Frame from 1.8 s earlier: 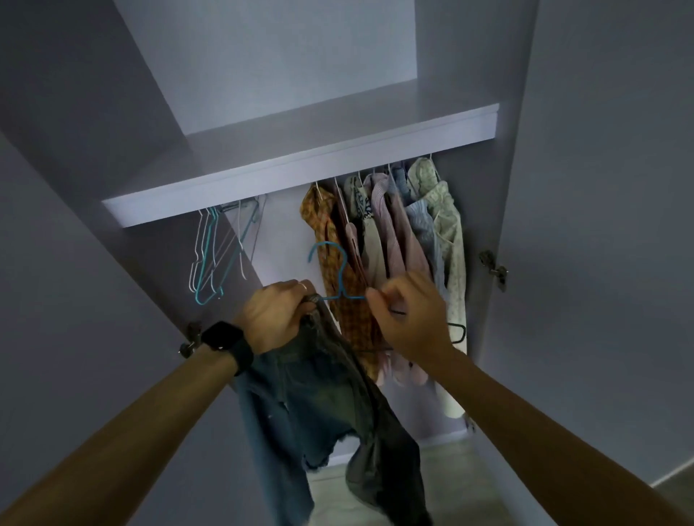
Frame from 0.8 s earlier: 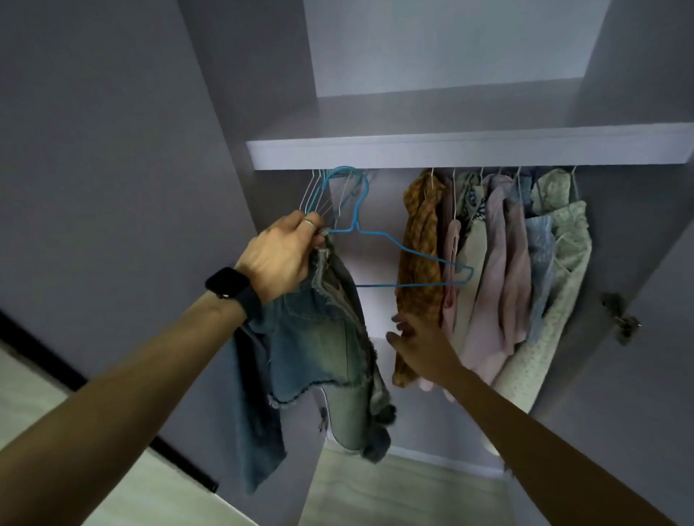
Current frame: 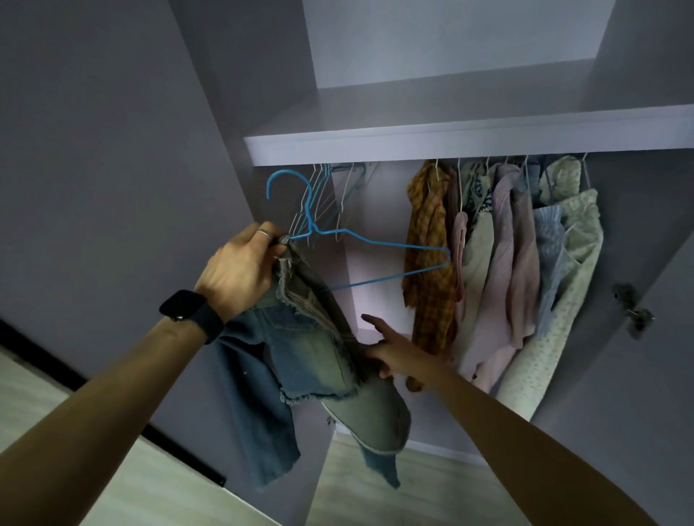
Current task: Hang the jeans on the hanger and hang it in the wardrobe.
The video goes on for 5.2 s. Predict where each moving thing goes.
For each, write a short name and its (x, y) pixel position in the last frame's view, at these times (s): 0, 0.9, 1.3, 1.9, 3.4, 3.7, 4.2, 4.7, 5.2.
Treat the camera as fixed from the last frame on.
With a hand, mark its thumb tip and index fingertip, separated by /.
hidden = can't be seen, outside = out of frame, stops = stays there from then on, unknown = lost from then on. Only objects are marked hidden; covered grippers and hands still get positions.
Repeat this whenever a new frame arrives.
frayed blue denim garment: (309, 352) (314, 365) (278, 358) (259, 388) (405, 325) (406, 322) (375, 341) (379, 355) (396, 354)
blue hanger: (314, 236) (335, 248) (279, 225) (246, 246) (351, 247) (391, 233) (385, 253) (384, 249) (397, 267)
left hand: (278, 244)/(278, 241) (297, 250)/(297, 242) (237, 235)/(238, 229) (201, 259)/(204, 248) (328, 265)/(319, 257) (354, 237)/(352, 229) (331, 274)/(339, 251) (336, 278)/(336, 265) (388, 267)/(392, 260)
right hand: (362, 351)/(359, 319) (379, 368)/(381, 340) (340, 339)/(336, 333) (304, 397)/(301, 374) (478, 260)/(461, 261) (442, 253)/(443, 221) (409, 228)/(419, 260) (426, 260)/(429, 276) (414, 248)/(426, 278)

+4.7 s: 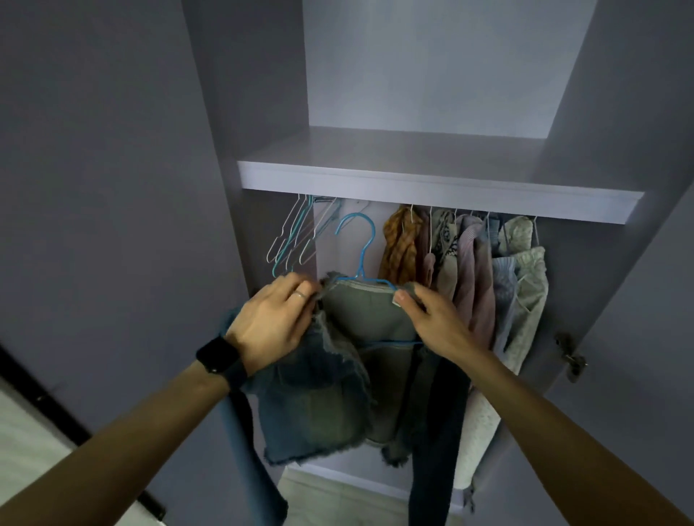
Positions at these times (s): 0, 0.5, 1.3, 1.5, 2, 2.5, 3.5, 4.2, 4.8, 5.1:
frayed blue denim garment: (347, 380) (363, 381) (364, 386) (356, 384) (345, 376) (336, 356) (359, 378) (376, 374) (417, 378) (405, 369)
blue hanger: (360, 280) (371, 298) (345, 295) (345, 298) (364, 286) (355, 274) (379, 283) (381, 286) (405, 303) (405, 303)
left hand: (313, 303)/(314, 290) (363, 297)/(367, 290) (338, 288)/(340, 287) (338, 290)/(336, 289) (356, 281)/(357, 277) (352, 271)/(350, 272) (371, 276)/(372, 273) (376, 280)/(375, 284) (400, 298)/(401, 299) (365, 310)/(373, 302)
right hand: (396, 294)/(398, 308) (387, 282)/(396, 309) (396, 290)/(407, 323) (401, 321)/(398, 324) (406, 297)/(415, 310) (412, 310)/(415, 284) (430, 321)/(434, 308) (416, 305)/(414, 308) (433, 330)/(440, 340) (427, 336)/(432, 348)

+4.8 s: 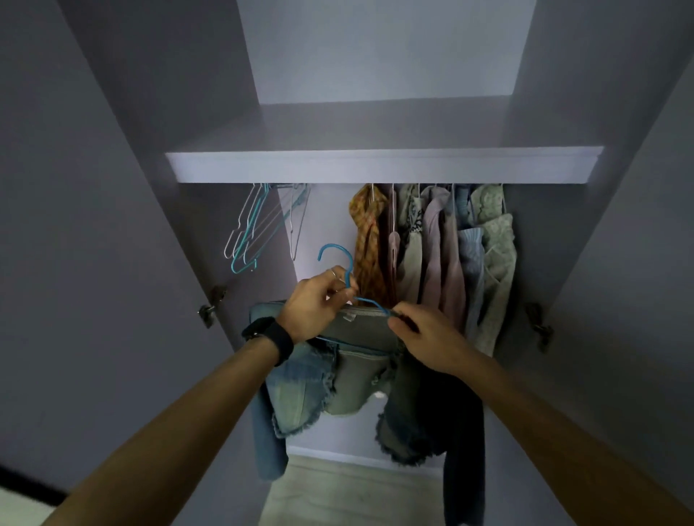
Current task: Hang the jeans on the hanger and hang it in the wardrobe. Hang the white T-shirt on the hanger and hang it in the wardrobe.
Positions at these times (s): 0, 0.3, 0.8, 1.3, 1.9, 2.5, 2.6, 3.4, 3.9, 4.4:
frayed blue denim garment: (358, 380) (352, 367) (315, 324) (314, 275) (310, 281) (204, 267) (204, 267) hidden hidden hidden
blue hanger: (350, 296) (356, 294) (336, 244) (335, 199) (330, 197) (330, 197) hidden hidden hidden hidden
left hand: (350, 290)/(351, 290) (320, 303)/(329, 294) (275, 187)/(267, 148) (276, 182)/(265, 149) (275, 181)/(266, 148) (324, 292)/(334, 258) (356, 347)/(374, 317) unknown
right hand: (388, 319)/(395, 330) (386, 325)/(391, 338) (351, 268)/(352, 274) (343, 216)/(346, 215) (335, 249)/(353, 239) (359, 331)/(366, 314) (394, 405)/(403, 382) unknown

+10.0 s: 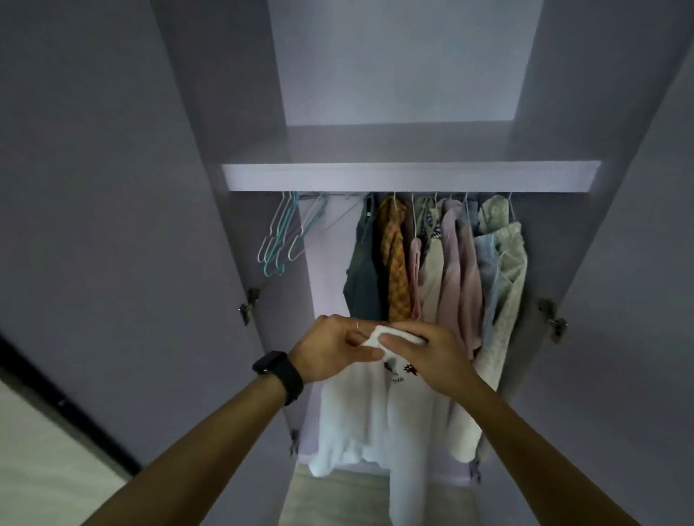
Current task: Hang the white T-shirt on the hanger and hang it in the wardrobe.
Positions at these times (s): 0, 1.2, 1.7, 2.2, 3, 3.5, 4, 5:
white T-shirt with black print: (380, 407) (246, 318) (241, 321) (288, 380) (353, 464) (336, 418) (357, 410) (346, 394)
white wire hanger: (320, 220) (310, 225) (320, 225) (328, 292) (393, 397) (429, 388) (385, 362) (443, 396)
left hand: (382, 353)/(393, 329) (234, 266)/(235, 244) (227, 263)/(225, 261) (301, 326)/(299, 328) (357, 373)/(360, 375) (360, 362)/(363, 364) (332, 340)/(340, 339) (307, 323)/(306, 327)
right hand: (384, 340)/(381, 331) (289, 237)/(312, 236) (326, 219)/(323, 229) (356, 333)/(354, 339) (417, 406)/(410, 414) (422, 356)/(419, 362) (381, 352)/(383, 358) (425, 358)/(426, 359)

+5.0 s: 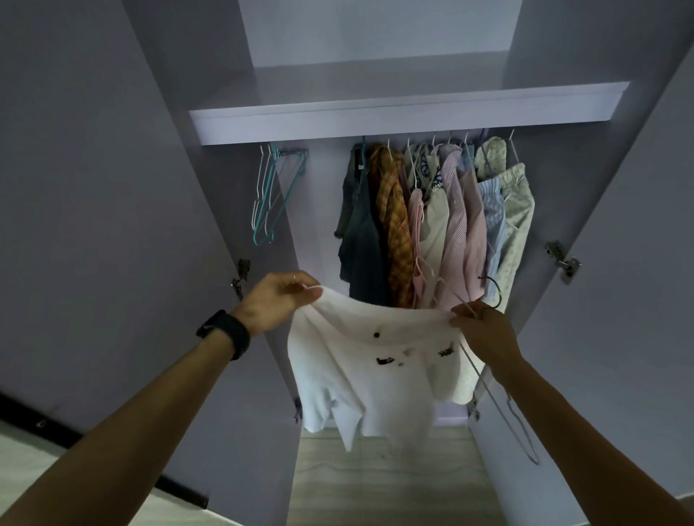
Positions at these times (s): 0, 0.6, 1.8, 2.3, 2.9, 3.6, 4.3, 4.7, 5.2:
white T-shirt with black print: (374, 363) (325, 347) (336, 306) (372, 356) (360, 350) (346, 380) (343, 304) (322, 256) (329, 253)
white wire hanger: (483, 352) (431, 181) (393, 235) (387, 225) (370, 225) (336, 278) (318, 214) (334, 171) (331, 166)
left hand: (322, 291)/(322, 296) (362, 244)/(365, 248) (336, 165)/(341, 168) (313, 221)/(315, 231) (319, 232)/(320, 248) (340, 256)/(345, 258) (272, 157)/(259, 111) (267, 156)/(254, 119) (268, 154)/(253, 116)
right hand: (451, 315)/(452, 316) (472, 211)/(474, 227) (426, 243)/(425, 255) (387, 207)/(402, 232) (425, 232)/(433, 246) (393, 308)/(387, 307) (334, 225)/(337, 235) (336, 185)/(338, 191) (330, 179)/(336, 183)

